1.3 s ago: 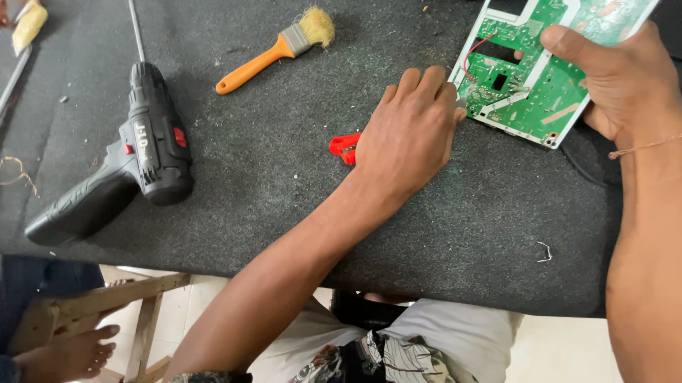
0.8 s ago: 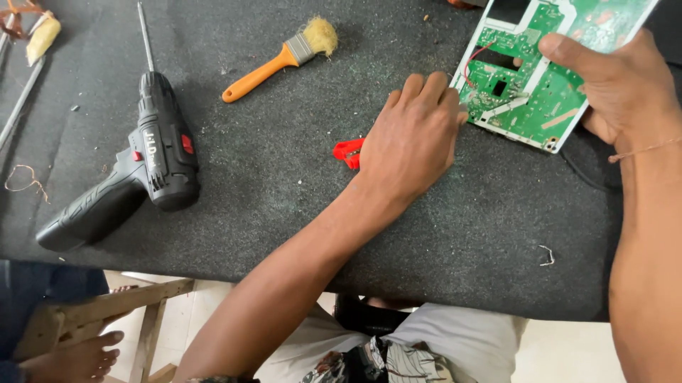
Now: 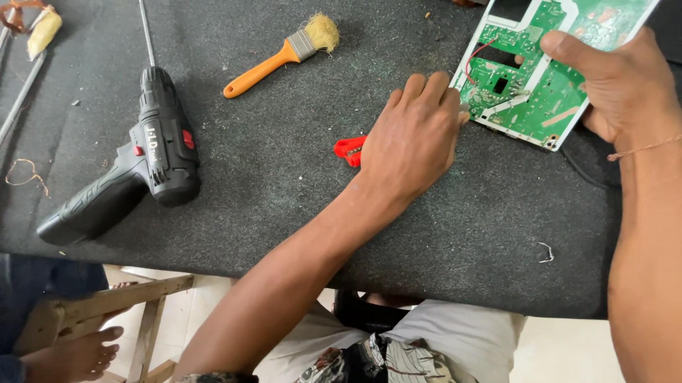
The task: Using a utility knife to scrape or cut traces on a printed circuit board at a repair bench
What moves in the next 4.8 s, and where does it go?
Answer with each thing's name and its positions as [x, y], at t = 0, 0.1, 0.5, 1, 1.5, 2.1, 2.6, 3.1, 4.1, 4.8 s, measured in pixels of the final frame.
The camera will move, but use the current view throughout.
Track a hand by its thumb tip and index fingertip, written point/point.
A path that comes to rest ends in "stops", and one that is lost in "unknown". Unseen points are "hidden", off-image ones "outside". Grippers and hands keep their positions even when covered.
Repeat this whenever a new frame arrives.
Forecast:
left hand: [461, 114]/[445, 116] [456, 119]/[445, 115] [465, 113]/[447, 110] [462, 117]/[445, 114] [454, 114]/[446, 114] [447, 119]/[448, 117] [442, 119]/[447, 120] [447, 118]/[449, 117] [451, 115]/[448, 115] [444, 115]/[447, 114]
right hand: [547, 42]/[566, 19] [547, 42]/[568, 18] [550, 42]/[567, 16] [550, 40]/[573, 20] [553, 39]/[579, 22] [554, 39]/[578, 17] [553, 40]/[578, 15] [553, 39]/[576, 18] [556, 38]/[582, 13] [555, 38]/[577, 19]

